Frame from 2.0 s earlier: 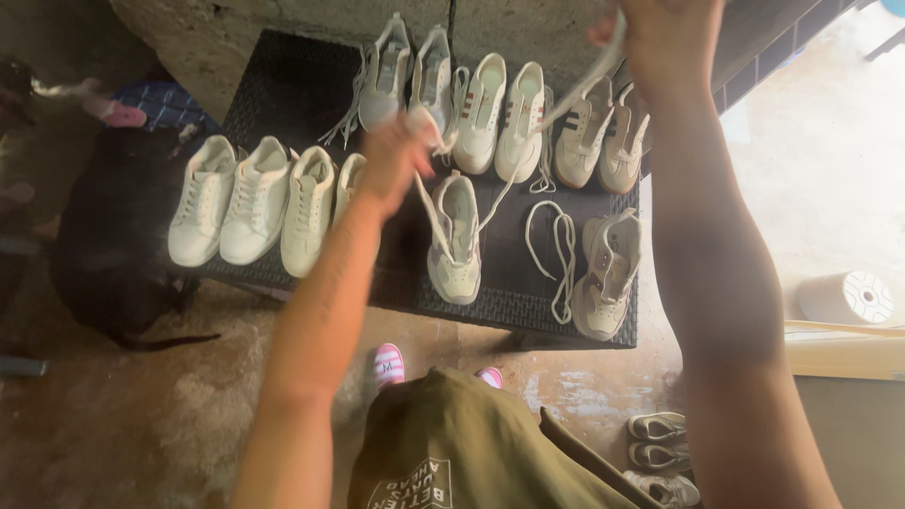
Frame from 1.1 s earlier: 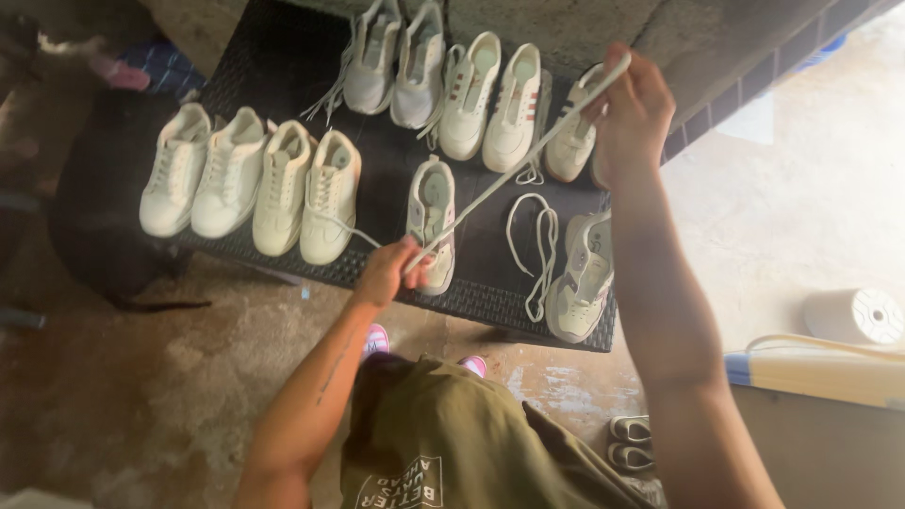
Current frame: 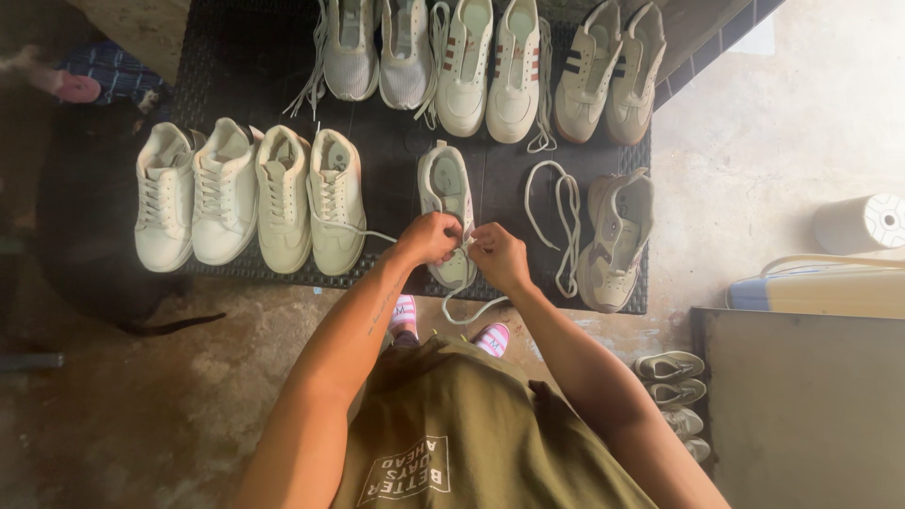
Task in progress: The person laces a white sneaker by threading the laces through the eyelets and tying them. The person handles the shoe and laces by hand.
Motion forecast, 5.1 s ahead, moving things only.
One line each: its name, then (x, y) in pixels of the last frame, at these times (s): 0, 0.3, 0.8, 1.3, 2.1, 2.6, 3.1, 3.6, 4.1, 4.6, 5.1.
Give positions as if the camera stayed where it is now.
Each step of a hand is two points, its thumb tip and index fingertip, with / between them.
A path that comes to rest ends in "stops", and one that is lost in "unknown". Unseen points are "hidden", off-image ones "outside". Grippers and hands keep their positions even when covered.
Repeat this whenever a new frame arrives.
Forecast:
white shoelace: (455, 269) (457, 264) (452, 258) (400, 207) (436, 224) (417, 223) (398, 223) (398, 222) (397, 222) (395, 229) (395, 231)
left hand: (456, 242)/(461, 239) (457, 244)/(459, 243) (437, 232)/(435, 232) (275, 128)/(270, 113) (409, 168)/(405, 168) (401, 192)/(399, 182) (456, 254)/(454, 247) (453, 249)/(451, 246) (453, 243)/(455, 238) stops
right hand: (472, 247)/(476, 236) (466, 247)/(470, 231) (473, 254)/(456, 228) (477, 240)/(468, 239) (477, 242)/(466, 237) (481, 242)/(467, 229) (473, 250)/(469, 240) (468, 250)/(464, 239) (465, 248)/(466, 246) stops

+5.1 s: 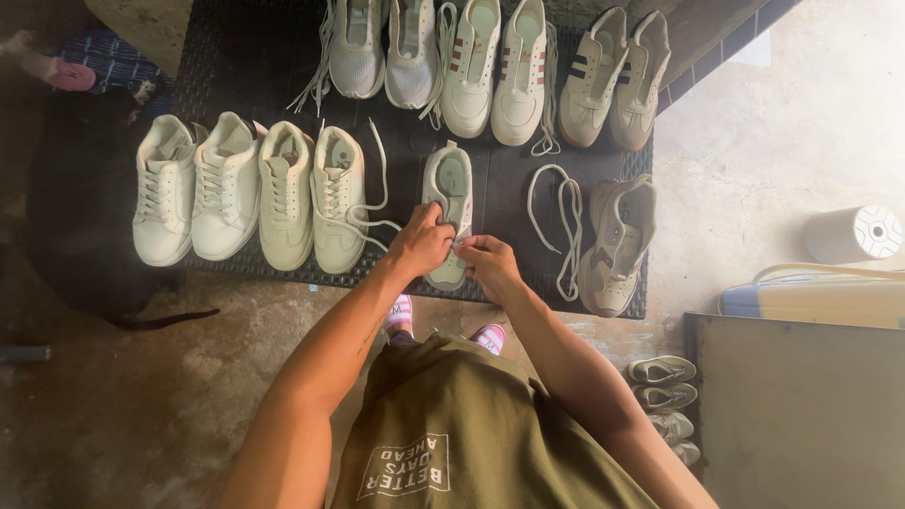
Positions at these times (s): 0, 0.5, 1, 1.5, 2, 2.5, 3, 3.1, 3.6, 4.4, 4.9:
white shoelace: (392, 226) (386, 226) (454, 211) (473, 235) (420, 224) (401, 226) (428, 240) (439, 250) (441, 267) (440, 262) (437, 274)
left hand: (449, 241)/(451, 236) (437, 229)/(433, 226) (471, 188)/(466, 163) (410, 246)/(411, 262) (349, 128)/(381, 139) (202, 68)/(235, 72) (411, 218)/(413, 211) (415, 229)/(417, 225) (423, 246)/(421, 242) (424, 238)/(427, 234) (428, 250)/(425, 244)
right hand: (462, 247)/(464, 244) (477, 245)/(470, 241) (490, 211)/(482, 205) (568, 205)/(556, 211) (426, 240)/(422, 212) (428, 245)/(432, 250) (438, 262)/(426, 255) (435, 293)/(422, 290) (448, 232)/(440, 229) (438, 233)/(435, 235) (441, 247)/(448, 256)

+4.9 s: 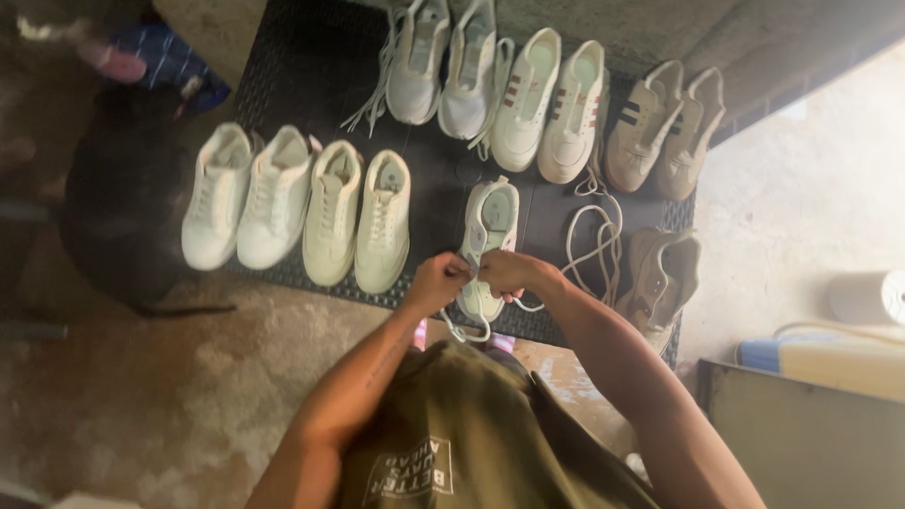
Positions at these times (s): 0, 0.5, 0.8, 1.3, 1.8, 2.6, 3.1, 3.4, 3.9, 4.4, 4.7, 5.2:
white sneaker with mauve side panels: (488, 252) (496, 256) (505, 258) (503, 270) (505, 272) (497, 274) (497, 260) (496, 258) (491, 258) (493, 255) stops
white shoelace: (475, 300) (490, 294) (500, 289) (501, 280) (515, 252) (509, 280) (533, 295) (533, 302) (535, 276) (540, 275) (531, 255) (529, 274)
left hand: (471, 276)/(467, 269) (486, 249)/(462, 240) (478, 255)/(473, 254) (471, 261)/(468, 264) (479, 264)/(472, 272) (474, 259)/(473, 265) (482, 252)/(471, 258) (497, 269)/(503, 255) (511, 264)/(507, 262) (548, 260)/(546, 261) (517, 248)/(509, 238) (525, 248)/(523, 238)
right hand: (483, 275)/(487, 283) (482, 273)/(480, 280) (495, 271)/(489, 269) (544, 197)/(541, 168) (592, 178)/(581, 170) (499, 252)/(492, 237) (559, 300)/(552, 291) (558, 324)/(547, 311) (580, 311)/(569, 293) (579, 252)/(583, 240) (510, 293)/(518, 275) (517, 337)/(519, 328)

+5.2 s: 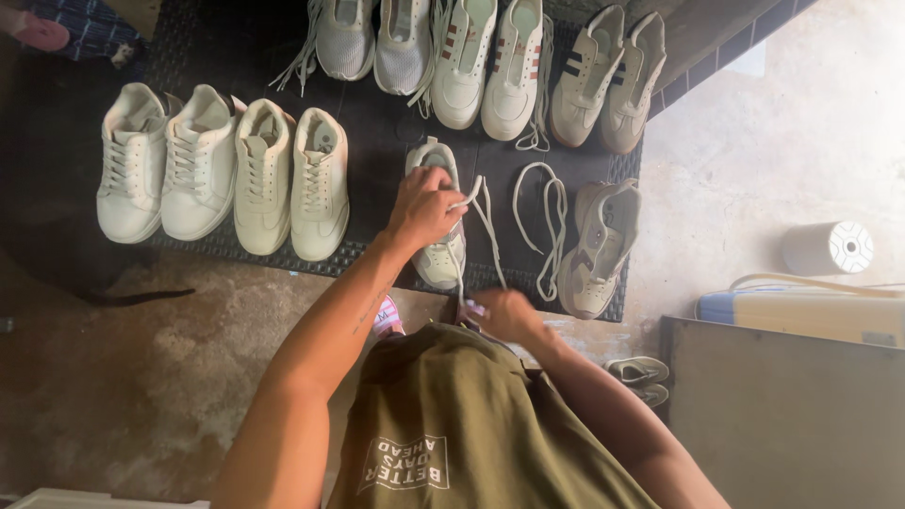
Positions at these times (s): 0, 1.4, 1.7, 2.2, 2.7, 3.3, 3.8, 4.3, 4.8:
white shoelace: (474, 238) (463, 269) (464, 268) (460, 269) (448, 271) (441, 269) (435, 265) (411, 244) (427, 250)
left hand: (465, 210)/(464, 201) (435, 246)/(437, 229) (440, 249)/(443, 238) (441, 249)/(440, 237) (424, 246)/(421, 238) (412, 260)/(409, 256) (391, 239)/(399, 249) (270, 207)/(261, 209) (410, 247)/(404, 239)
right hand: (467, 304)/(470, 295) (469, 248)/(470, 240) (462, 249)/(464, 240) (456, 249)/(453, 229) (446, 234)/(443, 227) (440, 233)/(446, 227) (444, 230)/(450, 226) (446, 238)/(447, 227) (444, 250)/(444, 226)

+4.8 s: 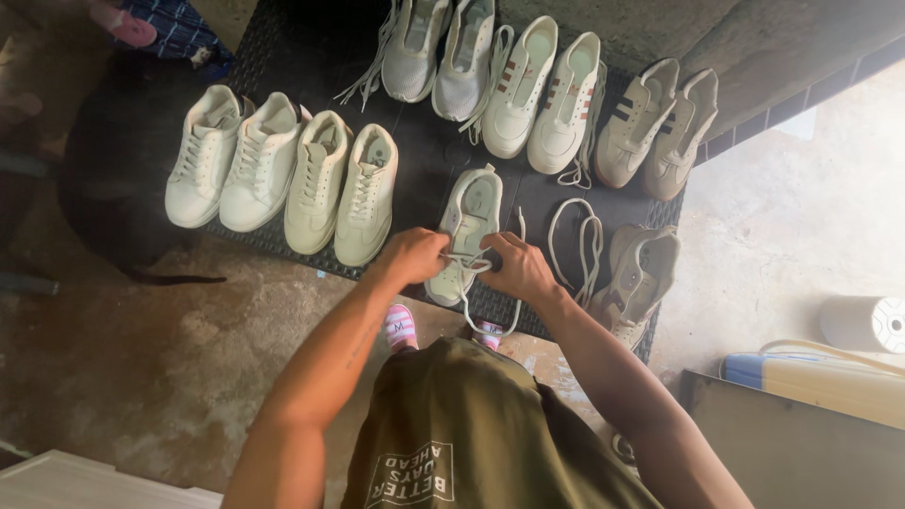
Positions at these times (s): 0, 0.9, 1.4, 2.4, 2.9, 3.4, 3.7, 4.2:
white shoelace: (464, 266) (458, 276) (477, 279) (465, 260) (428, 242) (425, 260) (431, 252) (420, 259)
left hand: (447, 260)/(442, 252) (414, 298)/(409, 292) (487, 299)/(465, 315) (428, 196)/(431, 224) (384, 165)/(406, 167) (329, 233)/(341, 237) (388, 245)/(392, 246) (346, 214)/(353, 219)
right hand: (481, 267)/(485, 244) (485, 262)/(486, 245) (505, 294)/(499, 286) (493, 280)/(495, 268) (434, 277)/(435, 260) (493, 266)/(483, 259) (454, 283)/(450, 264) (448, 297)/(438, 291)

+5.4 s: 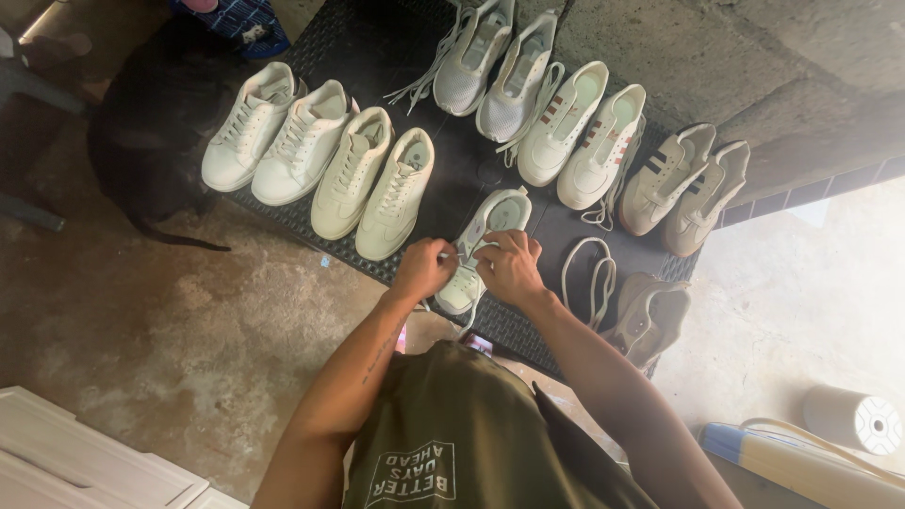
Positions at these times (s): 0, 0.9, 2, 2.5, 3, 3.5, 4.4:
white shoelace: (464, 280) (468, 286) (519, 272) (483, 280) (480, 280) (478, 275) (521, 264)
left hand: (455, 258)/(452, 253) (478, 243)/(457, 249) (484, 246)/(475, 236) (471, 275)/(460, 248) (471, 279)/(464, 244) (487, 241)/(462, 252) (491, 246)/(478, 242)
right hand: (479, 265)/(475, 260) (478, 265)/(473, 254) (649, 243)/(646, 237) (488, 265)/(489, 250) (482, 262)/(482, 257) (483, 261)/(487, 256) (586, 249)/(586, 241)

